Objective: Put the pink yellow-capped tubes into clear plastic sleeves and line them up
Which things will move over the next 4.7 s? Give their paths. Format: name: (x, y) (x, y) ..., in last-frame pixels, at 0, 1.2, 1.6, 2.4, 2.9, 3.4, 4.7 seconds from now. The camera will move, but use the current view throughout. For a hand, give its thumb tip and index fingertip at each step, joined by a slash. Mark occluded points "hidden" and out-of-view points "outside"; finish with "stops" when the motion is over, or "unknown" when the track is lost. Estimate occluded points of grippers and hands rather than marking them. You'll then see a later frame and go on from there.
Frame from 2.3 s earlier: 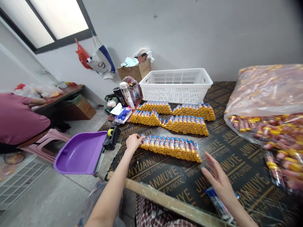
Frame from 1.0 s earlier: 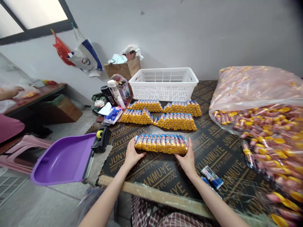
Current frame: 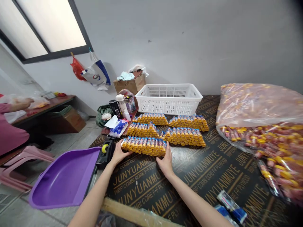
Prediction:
stack of sleeved tubes: (144, 146) (155, 139) stops
pink yellow-capped tube: hidden hidden hidden (226, 176) (217, 187) (213, 188) (210, 195)
clear sleeve with blue top: hidden hidden hidden (197, 175) (195, 170) (191, 171) (208, 185)
left hand: (169, 150)/(162, 138) (263, 219)/(258, 216) (261, 217)/(260, 217) (254, 196)/(243, 187) (243, 177)/(240, 182) (238, 175)/(238, 182) (276, 207)/(273, 209)
right hand: (198, 156)/(207, 141) outside outside (292, 199)/(286, 184) (283, 211)/(278, 202) (277, 216)/(272, 200) outside/(269, 189)

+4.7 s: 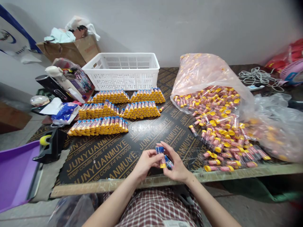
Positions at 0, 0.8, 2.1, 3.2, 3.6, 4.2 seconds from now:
pink yellow-capped tube: (162, 160) (162, 161) (153, 138) stops
clear sleeve with blue top: (160, 153) (161, 156) (152, 137) stops
pink yellow-capped tube: hidden hidden (185, 141) (165, 148) (159, 151) (152, 158)
clear sleeve with blue top: hidden hidden (166, 159) (152, 147) (146, 144) (150, 152)
left hand: (202, 153)/(203, 154) (203, 154)/(203, 154) (204, 161)/(199, 159) (192, 140)/(190, 142) (187, 137)/(186, 141) (198, 150)/(197, 145)
right hand: (204, 165)/(200, 142) (204, 167)/(201, 145) (220, 140)/(220, 131) (212, 154)/(210, 148) (208, 157)/(205, 148) (204, 159)/(203, 142)

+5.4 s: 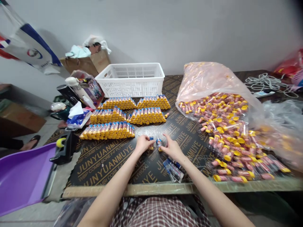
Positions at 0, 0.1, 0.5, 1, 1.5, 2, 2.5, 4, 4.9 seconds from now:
pink yellow-capped tube: (151, 143) (149, 140) (136, 133) (138, 131) (144, 129) stops
clear sleeve with blue top: (151, 140) (149, 137) (136, 130) (138, 129) (144, 127) stops
pink yellow-capped tube: (159, 145) (156, 142) (140, 133) (143, 131) (147, 130) stops
clear sleeve with blue top: (159, 143) (157, 140) (139, 131) (143, 130) (147, 128) stops
pink yellow-capped tube: (167, 115) (167, 115) (167, 115) (167, 115) (167, 115) (171, 107) (192, 120) hidden hidden
pink yellow-capped tube: hidden hidden hidden hidden hidden hidden hidden (182, 150) (167, 154)
clear sleeve with blue top: hidden hidden hidden hidden hidden hidden (178, 155) (163, 145) (161, 146)
left hand: (194, 140)/(190, 141) (192, 137)/(187, 135) (179, 129)/(177, 131) (182, 141)/(182, 135) (182, 148)/(183, 145) (194, 149)/(194, 149) (211, 165)/(207, 165) (198, 145)/(196, 148) (199, 146)/(198, 145)
right hand: (201, 145)/(202, 134) (196, 143)/(196, 131) (184, 132)/(184, 125) (182, 131)/(183, 126) (223, 117)/(224, 113) (207, 114)/(207, 110) (234, 126)/(235, 125) (221, 157)/(222, 152) (212, 163)/(208, 157)

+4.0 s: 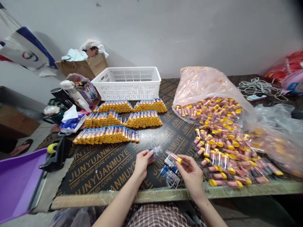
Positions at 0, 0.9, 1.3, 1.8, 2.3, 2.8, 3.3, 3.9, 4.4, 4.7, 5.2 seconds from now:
pink yellow-capped tube: (174, 157) (159, 161) (165, 169) (166, 170) (166, 167) (169, 111) (165, 119) stops
clear sleeve with blue top: (155, 151) (152, 153) (164, 163) (165, 163) (165, 160) (168, 109) (165, 117) stops
pink yellow-capped tube: hidden hidden hidden hidden hidden hidden hidden (178, 139) (170, 154) (163, 158) (164, 165)
clear sleeve with blue top: hidden hidden hidden hidden hidden (172, 164) (172, 164) (163, 157) (154, 151) (155, 153) (162, 159)
left hand: (193, 149)/(192, 153) (194, 151)/(193, 150) (205, 161)/(206, 163) (206, 163)/(206, 165) (203, 158)/(204, 162) (202, 173)/(200, 172) (201, 173)/(200, 173) (199, 159)/(195, 157) (189, 145)/(189, 149) (189, 145)/(189, 149) (203, 158)/(203, 159)
right hand: (216, 162)/(217, 156) (207, 169)/(203, 163) (208, 176)/(203, 153) (209, 180)/(204, 154) (209, 173)/(205, 150) (203, 122)/(200, 112) (224, 119)/(225, 116) (219, 136)/(216, 133) (212, 160)/(210, 153) (209, 163)/(204, 155) (206, 170)/(202, 149)

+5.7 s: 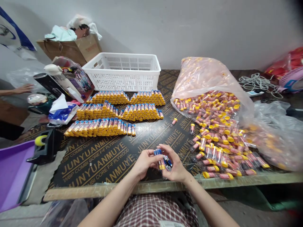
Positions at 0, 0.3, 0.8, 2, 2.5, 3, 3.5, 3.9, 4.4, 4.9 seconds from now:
pink yellow-capped tube: (160, 161) (160, 161) (160, 160) (166, 112) stops
clear sleeve with blue top: (159, 155) (159, 155) (158, 154) (165, 110) stops
pink yellow-capped tube: (174, 122) (174, 122) (174, 122) hidden (173, 135) (163, 151) (152, 159) (160, 163) (162, 162) (162, 161)
clear sleeve with blue top: hidden hidden hidden (167, 156) (152, 146) (148, 146) (147, 147) (159, 156) (160, 156) (161, 155)
left hand: (203, 156)/(203, 155) (202, 156)/(203, 154) (201, 154)/(202, 154) (196, 163)/(196, 165) (191, 147)/(187, 145) (184, 140)/(184, 144) (191, 144)/(189, 143) (200, 155)/(201, 158) (202, 158)/(203, 159) (203, 157)/(203, 160)
right hand: (204, 168)/(199, 145) (203, 168)/(199, 145) (203, 167)/(199, 144) (212, 123)/(212, 111) (211, 137)/(210, 135) (204, 154)/(204, 149) (199, 163)/(195, 156) (203, 168)/(200, 145) (203, 170)/(202, 145) (203, 170)/(203, 145)

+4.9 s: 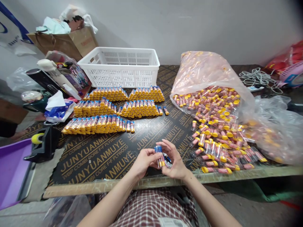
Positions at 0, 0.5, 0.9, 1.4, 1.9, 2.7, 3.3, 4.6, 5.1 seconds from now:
pink yellow-capped tube: (160, 158) (175, 102) (170, 100) (167, 107) stops
clear sleeve with blue top: (159, 151) (174, 100) (169, 98) (166, 105) stops
pink yellow-capped tube: hidden hidden hidden hidden (169, 137) (153, 152) (159, 159) hidden hidden
clear sleeve with blue top: hidden (165, 156) (168, 152) (165, 152) (145, 142) (145, 143) (157, 152) hidden hidden
clear sleeve with blue top: hidden hidden hidden hidden hidden hidden hidden (167, 151) (157, 148)
left hand: (202, 153)/(202, 156) (200, 163)/(196, 160) (195, 159)/(195, 161) (196, 158)/(193, 158) (185, 137)/(183, 139) (190, 141)/(186, 139) (199, 151)/(201, 152) (193, 159)/(195, 161) (192, 150)/(186, 150)
right hand: (203, 166)/(202, 141) (213, 114)/(210, 100) (206, 113)/(203, 100) (229, 116)/(231, 113) (211, 136)/(210, 132) (200, 155)/(195, 146) (202, 164)/(196, 142) (222, 108)/(224, 100) (220, 132)/(220, 129)

